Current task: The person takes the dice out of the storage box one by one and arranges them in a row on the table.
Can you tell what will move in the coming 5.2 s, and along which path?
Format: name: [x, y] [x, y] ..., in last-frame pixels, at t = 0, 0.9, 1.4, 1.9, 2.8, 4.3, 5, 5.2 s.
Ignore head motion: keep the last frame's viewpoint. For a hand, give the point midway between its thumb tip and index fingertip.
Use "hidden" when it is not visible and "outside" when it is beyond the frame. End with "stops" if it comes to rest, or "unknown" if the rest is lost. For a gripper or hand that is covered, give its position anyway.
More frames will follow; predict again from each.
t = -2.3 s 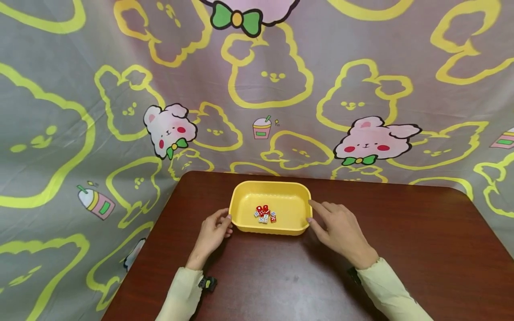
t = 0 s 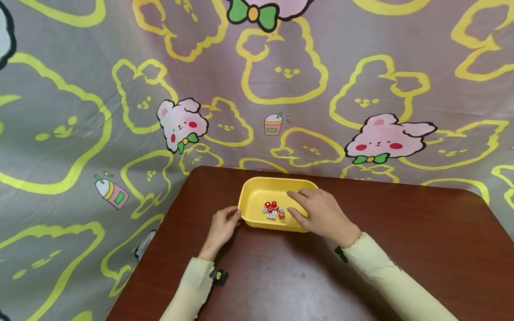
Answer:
right hand: [288, 203] [282, 192] [275, 193] [270, 194] [268, 195] [264, 204] stops

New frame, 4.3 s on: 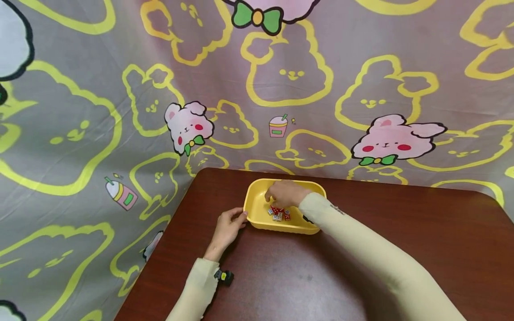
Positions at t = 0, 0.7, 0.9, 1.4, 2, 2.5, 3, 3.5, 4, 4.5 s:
red die with white dots: [273, 209] [273, 209] [272, 208] [271, 207] [270, 205] [268, 204] [268, 204] [264, 205] [262, 210] [263, 215]
right hand: [270, 205] [271, 209] [272, 208] [271, 209] [271, 209] [268, 207] [268, 208] [264, 211] [263, 216] [266, 220]

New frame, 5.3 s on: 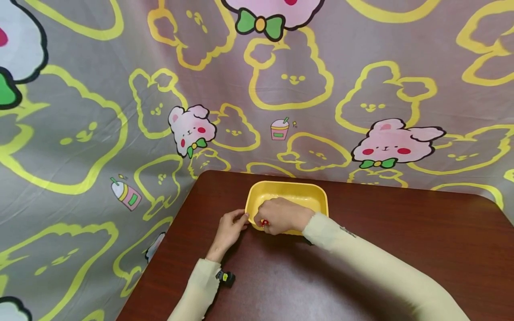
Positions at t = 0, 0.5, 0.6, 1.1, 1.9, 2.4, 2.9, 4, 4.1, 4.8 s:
red die with white dots: [264, 223] [264, 228] [264, 229] [267, 231] [271, 235] [275, 236] [279, 235] [292, 236] [295, 235] [302, 236]
right hand: [267, 228] [267, 233] [267, 234] [269, 236] [275, 239] [278, 241] [282, 239] [296, 240] [296, 240] [305, 241]

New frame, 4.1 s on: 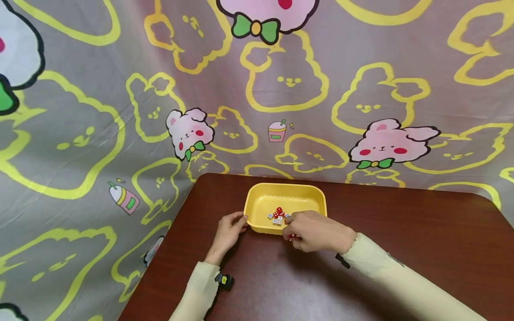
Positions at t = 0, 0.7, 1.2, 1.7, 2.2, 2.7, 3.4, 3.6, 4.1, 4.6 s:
red die with white dots: [293, 236] [301, 237] [306, 237] [312, 236] [318, 235] [323, 233] [334, 229] [336, 229] [340, 228] [343, 225]
right hand: [295, 241] [303, 242] [309, 242] [315, 242] [318, 241] [323, 238] [332, 234] [334, 235] [338, 234] [342, 230]

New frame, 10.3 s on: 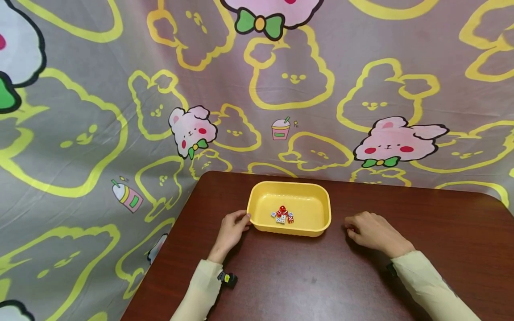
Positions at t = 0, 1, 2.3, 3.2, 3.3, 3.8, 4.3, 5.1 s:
right hand: [351, 233] [350, 231] [345, 224] [334, 217] [333, 216] [329, 215] [325, 216] [316, 215]

